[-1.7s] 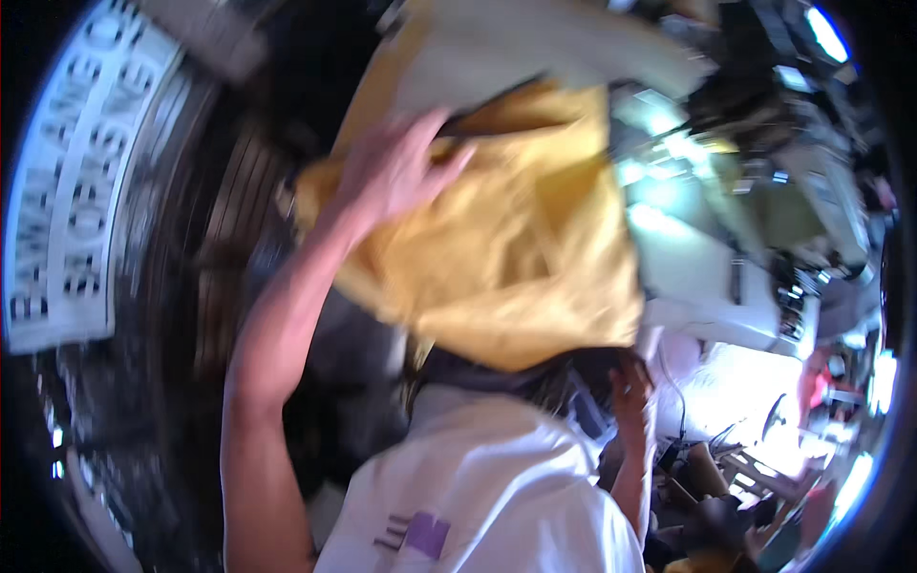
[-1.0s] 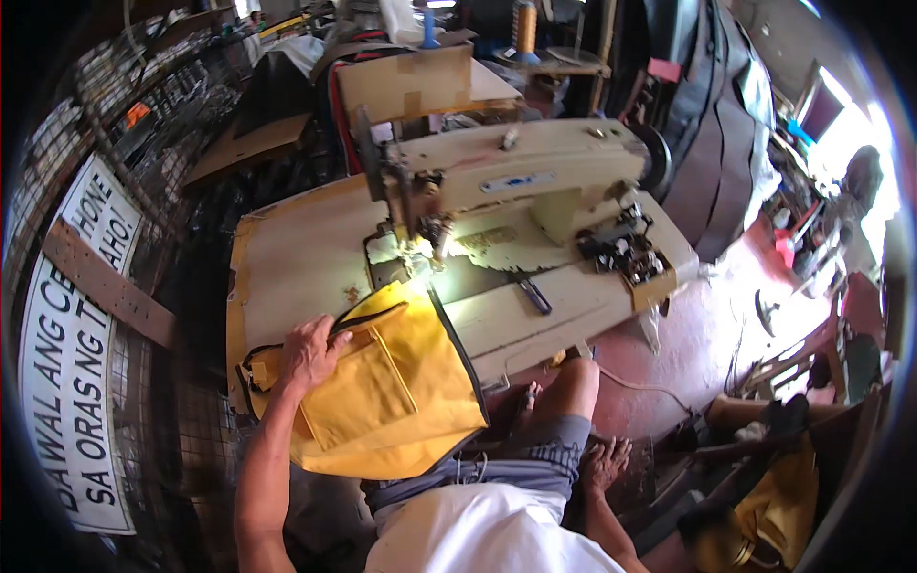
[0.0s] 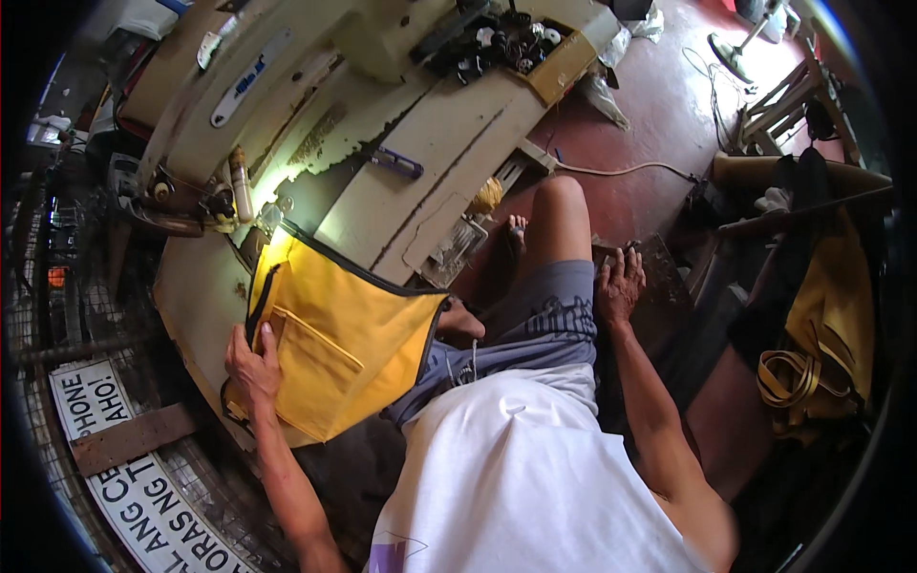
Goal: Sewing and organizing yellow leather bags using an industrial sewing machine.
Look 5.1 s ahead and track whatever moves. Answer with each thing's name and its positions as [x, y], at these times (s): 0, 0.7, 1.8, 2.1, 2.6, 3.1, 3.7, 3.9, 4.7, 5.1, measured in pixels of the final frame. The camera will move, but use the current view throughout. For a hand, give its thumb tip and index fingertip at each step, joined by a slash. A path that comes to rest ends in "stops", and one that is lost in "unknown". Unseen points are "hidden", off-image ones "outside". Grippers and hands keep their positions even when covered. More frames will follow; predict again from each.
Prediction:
yellow bag with pocket and black trim: [338, 341] [410, 295] [432, 268] [464, 275] [568, 129] [561, 238] hidden hidden hidden hidden
yellow bag with striped handles: [824, 329] [824, 329] [824, 329] [824, 329] [835, 327] [830, 331] [631, 231] [623, 242] [576, 241] [580, 241]
left hand: [262, 324]/[245, 327] [431, 237]/[430, 215] [406, 209]/[381, 213] [420, 223]/[398, 227] [449, 199]/[441, 177] [520, 259]/[494, 273] [543, 259]/[537, 247] [520, 249]/[545, 244] [531, 255]/[535, 258] [535, 254]/[536, 263]
right hand: [608, 263]/[623, 246] outside outside [725, 284]/[738, 268] [827, 394]/[842, 359] [853, 372]/[858, 360] [572, 277]/[585, 248] [566, 268]/[584, 234] [810, 428]/[834, 380] [848, 393]/[857, 373]

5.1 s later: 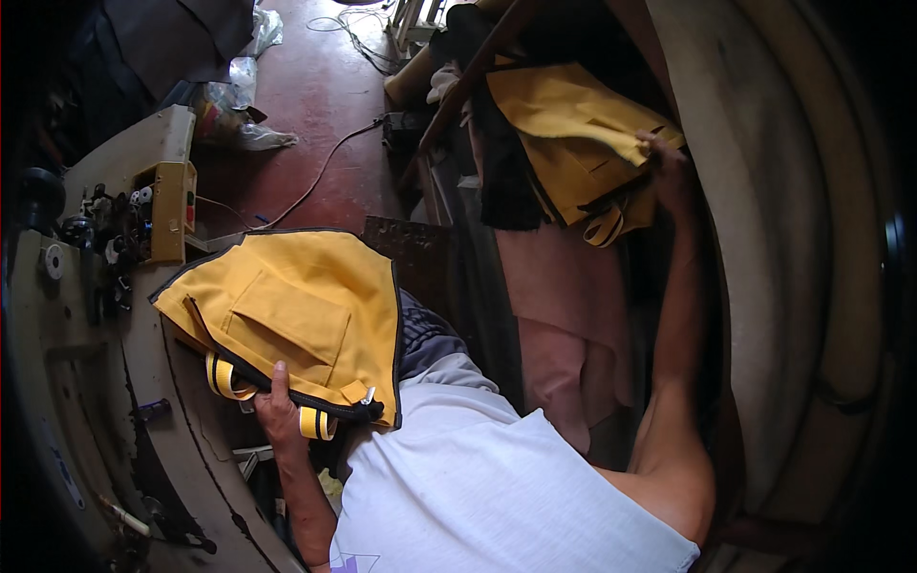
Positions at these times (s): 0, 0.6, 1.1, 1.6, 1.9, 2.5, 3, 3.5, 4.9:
yellow bag with striped handles: [289, 322] [340, 302] hidden hidden hidden hidden hidden hidden hidden
yellow bag with black zipper: [587, 122] [264, 276] [292, 321] [295, 322] [292, 320] hidden hidden hidden hidden
yellow bag with pocket and striped handles: [585, 179] [585, 179] [585, 179] [586, 143] [569, 142] [296, 326] [307, 316] [304, 322] hidden
plain yellow bag with black trim: hidden hidden hidden hidden hidden [578, 153] [578, 153] [583, 148] [259, 351]
left hand: [277, 361]/[288, 359] [293, 370]/[274, 349] [291, 374]/[266, 361] [290, 375]/[271, 363] [289, 374]/[273, 366] [291, 390]/[264, 368] [282, 376]/[262, 368] [284, 379]/[257, 368] [297, 410]/[279, 398]
right hand: [645, 152]/[640, 130] [241, 317]/[246, 297] [475, 214]/[458, 172] [614, 182]/[601, 163] [623, 131]/[620, 118] [267, 375]/[254, 352] [391, 381]/[353, 368] [569, 203]/[570, 192] [267, 399]/[240, 373]

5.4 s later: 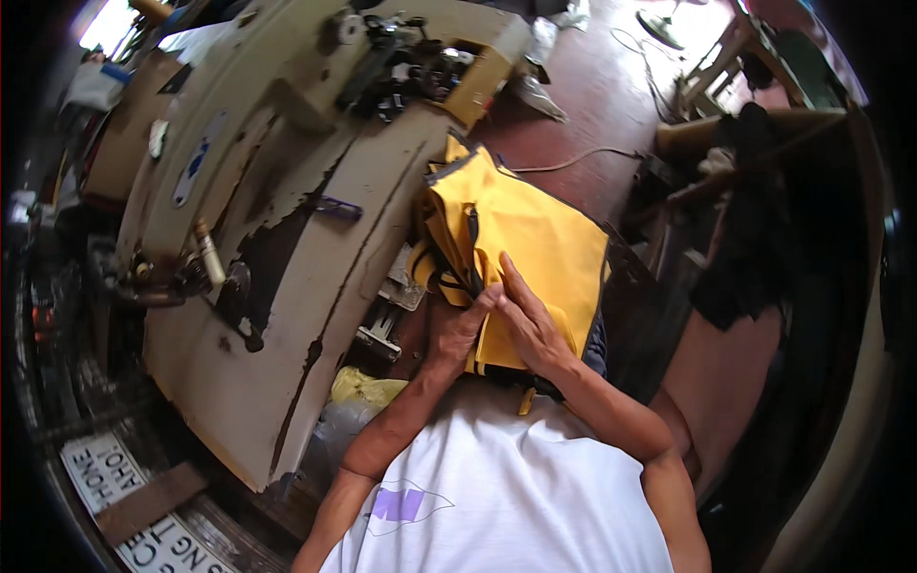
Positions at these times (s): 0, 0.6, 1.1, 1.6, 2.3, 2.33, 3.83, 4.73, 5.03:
plain yellow bag with black trim: [523, 258] [516, 259] [550, 261] [534, 256] [529, 269] [533, 276] outside outside hidden
purple thread snips: [338, 209] [321, 178] hidden hidden hidden hidden hidden hidden hidden
black mobile phone: hidden hidden hidden hidden [769, 381] [769, 381] [714, 155] [700, 59] [688, 36]
left hand: [500, 289]/[476, 263] [478, 293]/[456, 260] [448, 285]/[463, 281] [447, 285]/[462, 284] [488, 277]/[478, 255] [494, 276]/[483, 251] [630, 2]/[618, 7] outside outside
right hand: [498, 301]/[506, 256] [351, 234]/[333, 201] [582, 273]/[594, 244] [773, 395]/[781, 416] [758, 384]/[784, 389] [754, 382]/[779, 381] [704, 152]/[715, 167] [700, 55]/[705, 73] [702, 52]/[708, 71]

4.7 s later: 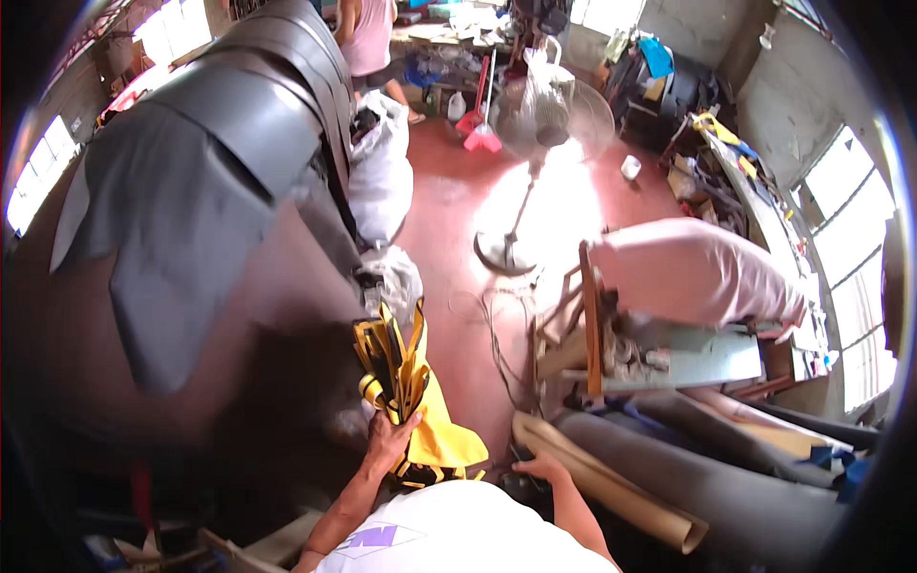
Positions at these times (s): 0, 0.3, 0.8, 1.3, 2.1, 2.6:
plain yellow bag with black trim: [423, 401] [419, 283] [436, 150] [440, 100] [527, 74] [583, 86]
black mobile phone: [521, 457] [513, 406] [499, 328] [486, 265] [488, 176] [534, 153]
left hand: [418, 412]/[410, 406] [420, 292]/[412, 291] [434, 156]/[425, 153] [433, 99]/[425, 101] [519, 70]/[520, 70] [580, 82]/[582, 84]
right hand: [516, 473]/[531, 460] [527, 436]/[541, 430] [527, 319]/[539, 329] [474, 256]/[482, 275] [483, 167]/[475, 178] [533, 142]/[522, 155]

